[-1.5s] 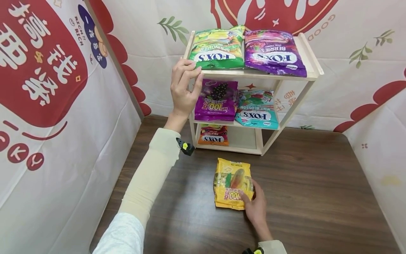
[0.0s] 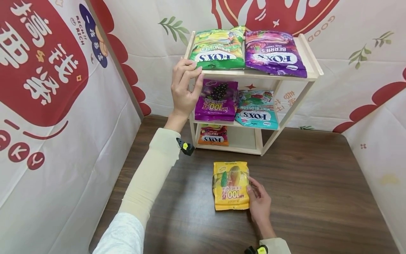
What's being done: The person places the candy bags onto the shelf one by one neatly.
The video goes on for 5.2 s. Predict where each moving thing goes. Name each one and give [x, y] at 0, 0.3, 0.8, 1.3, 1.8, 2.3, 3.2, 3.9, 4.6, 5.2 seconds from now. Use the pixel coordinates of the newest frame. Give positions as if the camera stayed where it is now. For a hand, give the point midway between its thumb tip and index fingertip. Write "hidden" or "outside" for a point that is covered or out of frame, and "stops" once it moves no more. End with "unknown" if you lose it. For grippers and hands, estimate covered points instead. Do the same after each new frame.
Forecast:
yellow mango candy bags: [231, 186] [232, 184] [238, 178] [240, 171] [243, 162] [244, 158] stops
right hand: [255, 182] [256, 180] [260, 174] [261, 166] [265, 156] [265, 152] [271, 152] [271, 153] [264, 162] [247, 169]

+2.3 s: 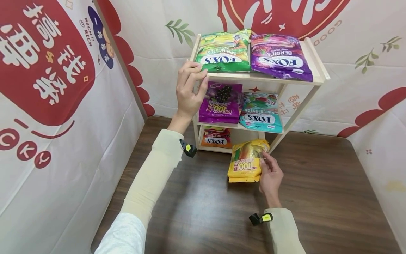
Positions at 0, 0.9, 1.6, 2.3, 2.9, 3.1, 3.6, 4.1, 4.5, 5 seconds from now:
yellow mango candy bags: [247, 161] [249, 157] [249, 156] [248, 159] [248, 158] [248, 157] [247, 148] [248, 145] stops
right hand: [269, 155] [274, 155] [274, 156] [268, 165] [250, 172] [250, 168] [250, 159] [251, 157] [246, 167] [246, 162]

